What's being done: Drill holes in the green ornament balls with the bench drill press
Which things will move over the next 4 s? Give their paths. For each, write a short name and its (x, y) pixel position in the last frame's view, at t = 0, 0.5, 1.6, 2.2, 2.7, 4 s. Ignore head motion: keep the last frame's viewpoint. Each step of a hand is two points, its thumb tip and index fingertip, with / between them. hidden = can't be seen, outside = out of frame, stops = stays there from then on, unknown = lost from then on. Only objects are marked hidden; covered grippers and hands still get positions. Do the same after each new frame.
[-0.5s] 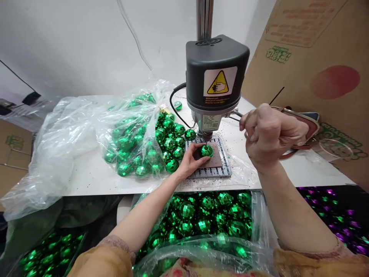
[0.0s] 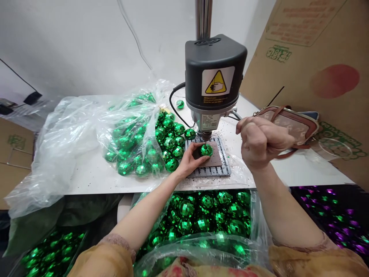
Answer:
drill press lever with red knob: (247, 131) (254, 90) (253, 86) (256, 86) (260, 82) (249, 124)
green faceted ornament ball: (206, 151) (201, 157) (194, 152) (201, 149) (206, 150) (206, 152)
left hand: (210, 157)/(204, 145) (207, 164)/(199, 154) (197, 156)/(195, 144) (206, 156)/(200, 143) (210, 156)/(204, 143) (210, 158)/(204, 145)
right hand: (244, 128)/(252, 148) (258, 42)/(267, 80) (270, 33)/(264, 81) (258, 38)/(264, 79) (257, 40)/(266, 78) (262, 105)/(258, 136)

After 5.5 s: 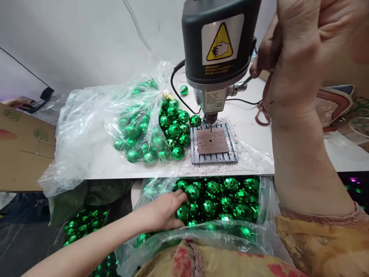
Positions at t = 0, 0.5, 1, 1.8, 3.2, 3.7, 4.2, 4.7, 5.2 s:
drill press lever with red knob: (268, 55) (268, 50) (270, 50) (270, 50) (265, 88) (259, 105) (263, 88) (268, 66) (271, 64)
green faceted ornament ball: (178, 152) (172, 146) (195, 138) (203, 132) (212, 135) (212, 135) (212, 136) hidden hidden
left hand: (182, 219)/(188, 203) (181, 159)/(185, 154) (194, 133)/(195, 130) (206, 131)/(204, 125) (216, 140)/(209, 130) (217, 140)/(209, 130) (217, 139)/(209, 131) (220, 217)/(222, 199) (193, 137)/(193, 129)
right hand: outside/(287, 44) outside/(277, 47) outside/(277, 46) outside/(285, 41) (291, 52)/(280, 101) (270, 88)/(275, 119) unknown

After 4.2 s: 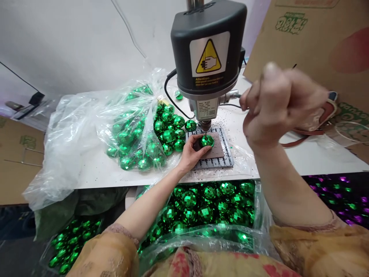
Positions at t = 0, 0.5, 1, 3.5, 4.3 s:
drill press lever with red knob: (253, 99) (256, 80) (258, 78) (255, 97) (257, 76)
green faceted ornament ball: (179, 145) (179, 145) (184, 141) (207, 141) hidden
left hand: (212, 145)/(204, 136) (217, 226)/(219, 207) (189, 143)/(188, 135) (213, 146)/(204, 136) (182, 152)/(187, 145)

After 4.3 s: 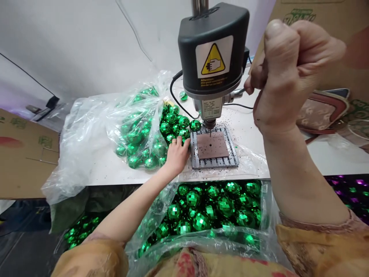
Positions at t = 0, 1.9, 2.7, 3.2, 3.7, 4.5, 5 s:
drill press lever with red knob: (259, 75) (254, 114) hidden hidden (257, 61) (258, 59) (260, 74)
green faceted ornament ball: (179, 142) (212, 141) (212, 141) (195, 195) hidden hidden hidden
green faceted ornament ball: (184, 134) (184, 134) (184, 134) (184, 134) (180, 135) (207, 139) (211, 140)
left hand: (186, 152)/(192, 144) (217, 148)/(209, 134) (217, 147)/(210, 134) (200, 208)/(198, 189) (184, 145)/(190, 139) (209, 139)/(205, 132) (216, 145)/(209, 134)
right hand: (275, 22)/(273, 74) (266, 96)/(271, 124) unknown

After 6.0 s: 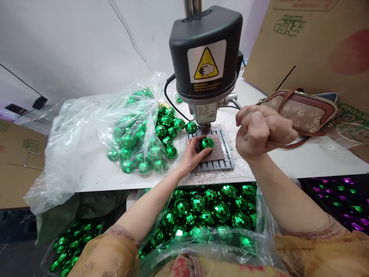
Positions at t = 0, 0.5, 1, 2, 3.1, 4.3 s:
drill press lever with red knob: (247, 125) (256, 88) (255, 87) (265, 81) (256, 95) (257, 98)
green faceted ornament ball: (207, 144) (213, 182) hidden hidden hidden hidden
green faceted ornament ball: hidden hidden (167, 144) (201, 141) (207, 144) (207, 145)
left hand: (211, 148)/(205, 137) (222, 189)/(213, 174) (173, 153)/(180, 150) (206, 145)/(200, 134) (213, 149)/(205, 138) (213, 149)/(203, 139)
right hand: (252, 120)/(261, 138) (269, 33)/(272, 80) (271, 39)/(273, 88) (275, 29)/(269, 89) (269, 56)/(263, 105) (268, 64)/(264, 106)

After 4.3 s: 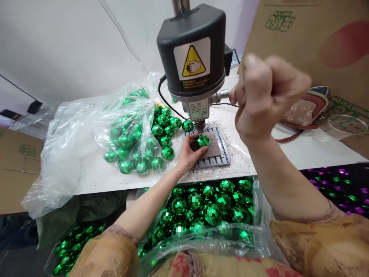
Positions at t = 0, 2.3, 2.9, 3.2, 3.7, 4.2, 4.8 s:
drill press lever with red knob: (242, 92) hidden hidden (255, 38) stops
clear plastic bag of green balls: (202, 215) (181, 271) outside outside (175, 274) (174, 262) (178, 263)
left hand: (208, 145)/(199, 136) outside unknown

